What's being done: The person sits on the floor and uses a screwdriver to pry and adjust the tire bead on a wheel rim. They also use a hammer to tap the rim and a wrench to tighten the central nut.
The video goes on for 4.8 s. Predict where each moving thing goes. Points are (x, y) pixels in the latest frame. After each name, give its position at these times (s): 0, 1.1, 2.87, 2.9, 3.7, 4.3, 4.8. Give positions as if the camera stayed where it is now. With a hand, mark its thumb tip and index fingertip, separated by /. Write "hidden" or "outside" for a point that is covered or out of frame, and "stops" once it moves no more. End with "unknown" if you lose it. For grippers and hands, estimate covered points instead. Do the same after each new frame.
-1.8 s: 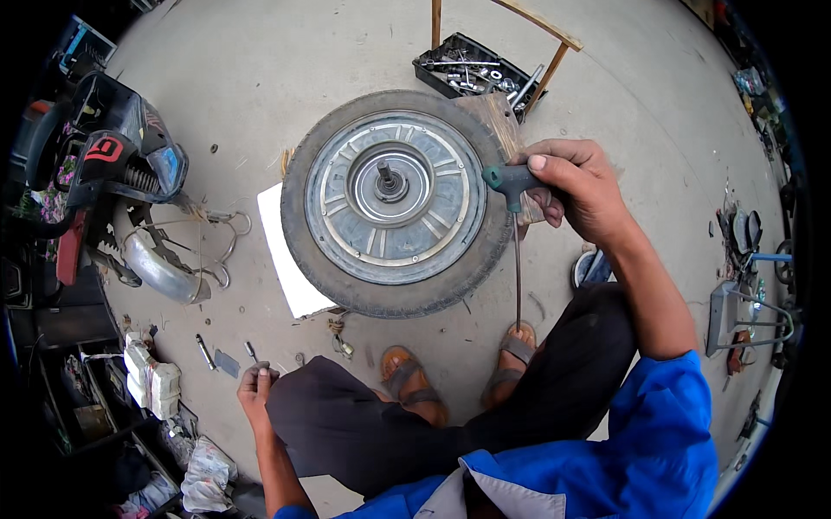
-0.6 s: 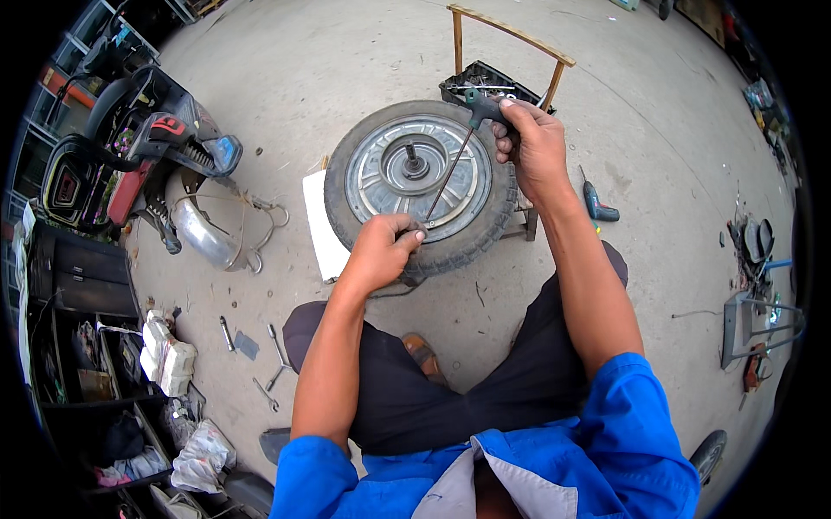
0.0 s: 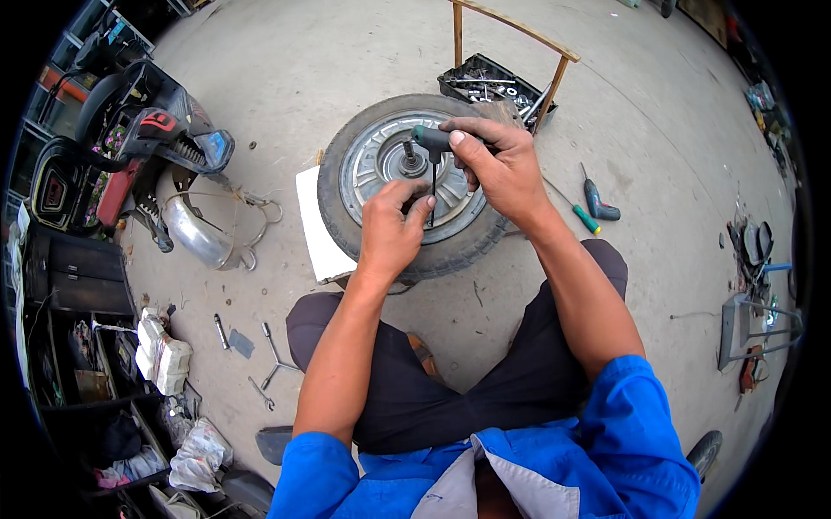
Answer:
green and black T-handle hex key: (435, 144) (428, 165) (421, 170) (422, 170) (415, 168) (418, 176) (426, 158)
left hand: (431, 199)/(428, 186) (428, 205)/(428, 200) (404, 169)/(420, 169) (404, 175)/(417, 167) (411, 170)/(429, 170) (392, 150)/(427, 161) (381, 170)/(421, 164)
right hand: (455, 138)/(444, 131) (453, 164)/(437, 153) (417, 171)/(443, 133) (417, 175)/(443, 136) (412, 181)/(434, 155) (428, 181)/(419, 120) (413, 171)/(459, 142)

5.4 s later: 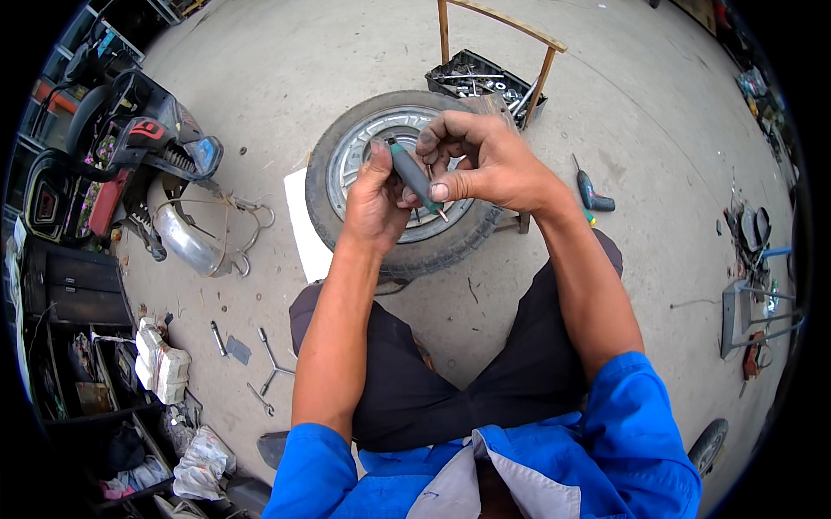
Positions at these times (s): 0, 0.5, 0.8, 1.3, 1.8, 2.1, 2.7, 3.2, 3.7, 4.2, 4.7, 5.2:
green and black T-handle hex key: (413, 175) (403, 187) (396, 178) (387, 173) (396, 161) (456, 108) (463, 111) (445, 131) (459, 112) (466, 124) (453, 131) (457, 116)
left hand: (366, 139)/(410, 174) (384, 162)/(406, 169) (409, 208)/(402, 167) (357, 187)/(399, 174) (378, 194)/(407, 166) (420, 187)/(426, 175) (418, 185)/(425, 183) (431, 183)/(435, 177) (460, 169)/(456, 149) (464, 159)/(468, 151) (453, 149)/(460, 144) (470, 156)/(475, 155)
right hand: (427, 193)/(424, 159) (401, 227)/(395, 145) (378, 209)/(412, 143) (390, 186)/(423, 155) (387, 184)/(391, 149) (443, 117)/(445, 104) (450, 118)/(454, 106) (441, 142)/(440, 126) (463, 118)/(455, 95) (487, 124)/(452, 101) (471, 136)/(458, 113) (454, 116)/(448, 95)

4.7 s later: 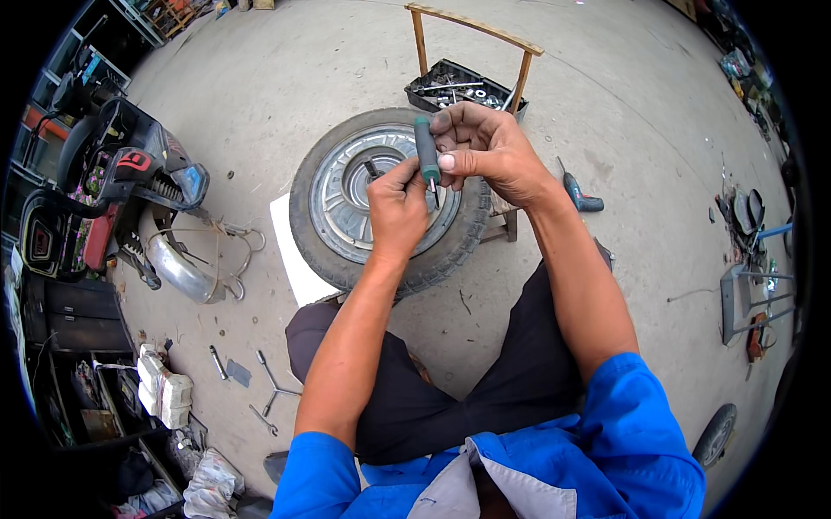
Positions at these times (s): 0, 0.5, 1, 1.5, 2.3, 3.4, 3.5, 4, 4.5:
green and black T-handle hex key: (427, 151) (430, 135) (433, 148) (426, 159) (421, 144) (438, 93) (438, 94) (440, 102) (449, 105)
left hand: (429, 168)/(436, 162) (446, 174)/(452, 172) (428, 168)/(439, 170) (435, 172)/(440, 168) (434, 179)/(437, 171) (342, 170)/(348, 166) stops
right hand: (442, 157)/(431, 133) (425, 137)/(419, 114) (461, 130)/(449, 138) (431, 178)/(404, 120) (394, 162)/(427, 125) (422, 86)/(435, 84) (421, 84)/(435, 83) (429, 96)/(437, 91) (444, 87)/(450, 99)

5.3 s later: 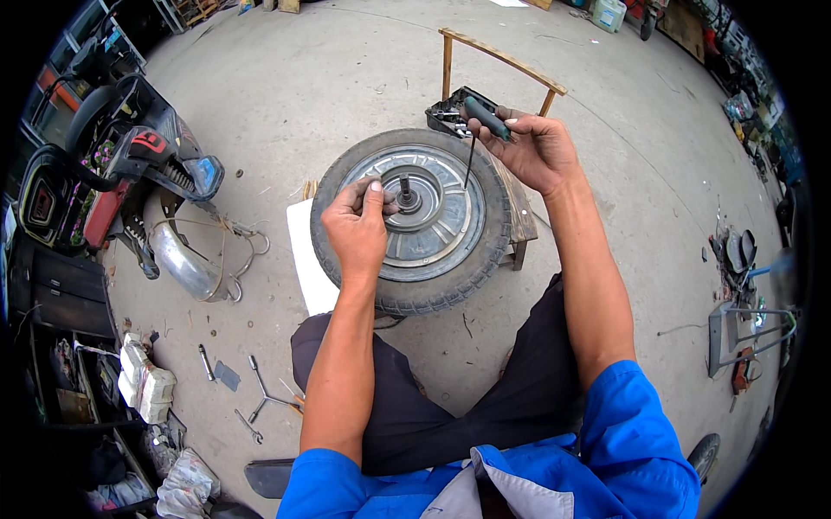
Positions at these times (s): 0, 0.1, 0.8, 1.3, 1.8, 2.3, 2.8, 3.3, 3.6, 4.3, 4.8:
green and black T-handle hex key: (484, 119) (483, 122) (474, 116) (485, 132) (476, 140) (481, 134) (458, 110) (456, 113) (454, 115) (433, 99) (431, 93)
left hand: (375, 184)/(380, 180) (375, 185)/(380, 181) (367, 184)/(371, 181) (343, 180)/(349, 177) (389, 196)/(364, 180) (423, 214)/(378, 172) (426, 225)/(381, 174) (427, 226)/(383, 177) (426, 225)/(384, 178) (426, 226)/(394, 190) (425, 226)/(392, 191)
right hand: (511, 119)/(482, 110) (503, 124)/(480, 108) (452, 114)/(491, 128) (456, 116)/(457, 128) (456, 95)/(456, 102) (466, 83)/(466, 96) (441, 75)/(436, 88) (433, 79)/(428, 93) (428, 82)/(421, 95) (441, 73)/(435, 77) (428, 84)/(463, 85)

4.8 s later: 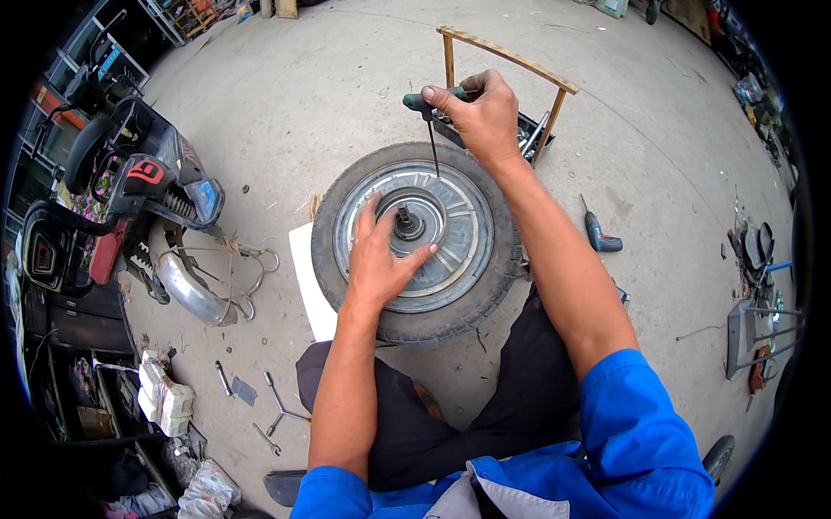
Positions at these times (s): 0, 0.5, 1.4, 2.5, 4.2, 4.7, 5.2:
green and black T-handle hex key: (428, 105) (430, 107) (434, 118) (436, 115) (373, 124) (375, 127) (372, 111)
right hand: (424, 96)/(464, 92) (421, 109)/(443, 109) (420, 100)/(414, 98) (414, 84)/(407, 88) (346, 93)/(360, 106) (353, 95)/(359, 105) (351, 120)/(366, 109)

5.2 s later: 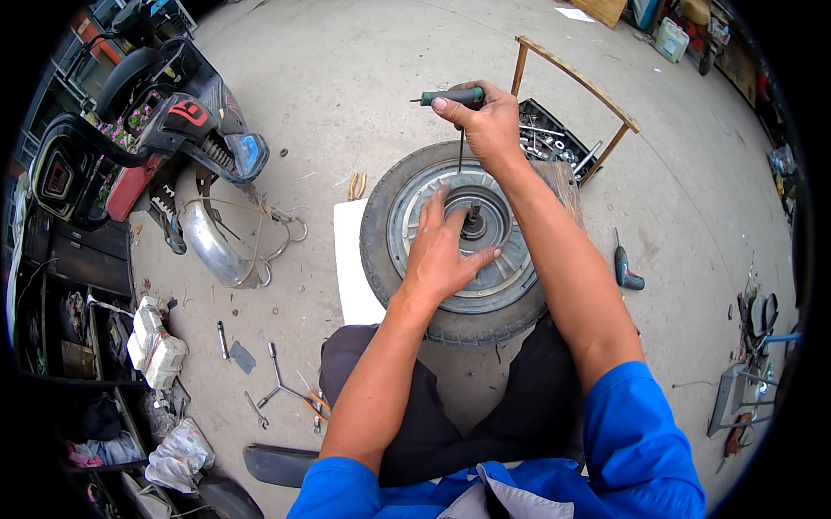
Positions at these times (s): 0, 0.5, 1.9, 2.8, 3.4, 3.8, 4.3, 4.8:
green and black T-handle hex key: (457, 101) (459, 94) (415, 117) (429, 126) (441, 125) (447, 141) (427, 131) (420, 124)
right hand: (436, 105)/(449, 98) (444, 79)/(449, 86) (389, 114)/(423, 115) (401, 86)/(405, 96) (429, 86)/(428, 72) (434, 141)/(434, 110) (424, 146)/(427, 117) (414, 136)/(445, 119)

